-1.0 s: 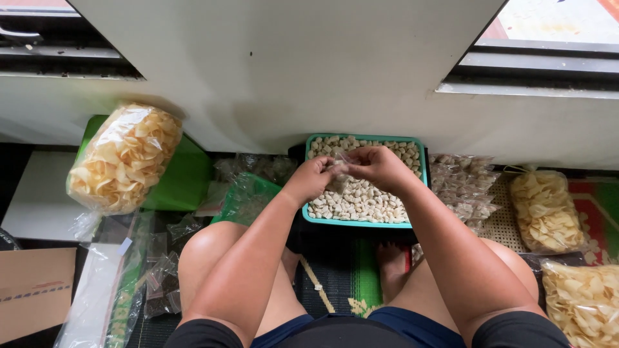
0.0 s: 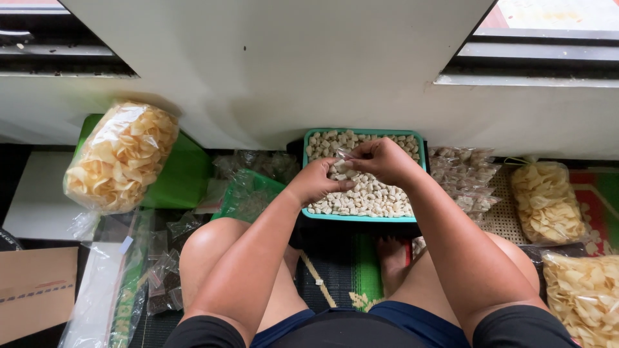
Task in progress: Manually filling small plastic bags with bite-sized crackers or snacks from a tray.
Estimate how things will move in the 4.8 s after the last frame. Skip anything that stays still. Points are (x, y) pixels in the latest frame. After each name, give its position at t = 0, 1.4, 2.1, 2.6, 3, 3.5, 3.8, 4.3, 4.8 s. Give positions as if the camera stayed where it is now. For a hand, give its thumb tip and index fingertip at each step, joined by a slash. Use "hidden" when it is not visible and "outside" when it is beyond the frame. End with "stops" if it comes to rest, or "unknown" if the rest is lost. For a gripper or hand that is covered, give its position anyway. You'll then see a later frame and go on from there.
small clear bag of snacks: (341, 172) (349, 175) (359, 173) (365, 171) (370, 174) (391, 184) (525, 165) (498, 227) (471, 215)
left hand: (355, 185)/(351, 166) (365, 186)/(364, 176) (374, 180)/(369, 178) (382, 168)/(376, 169) (382, 186)/(376, 166) (395, 204)/(389, 195) (389, 199)/(378, 193) (361, 199)/(356, 190) (338, 196)/(333, 192)
right hand: (348, 166)/(348, 163) (354, 167)/(355, 163) (367, 166)/(368, 161) (374, 163)/(375, 159) (376, 164)/(377, 164) (403, 174)/(404, 174) (541, 153)/(543, 148) (507, 220)/(510, 218) (468, 211)/(466, 208)

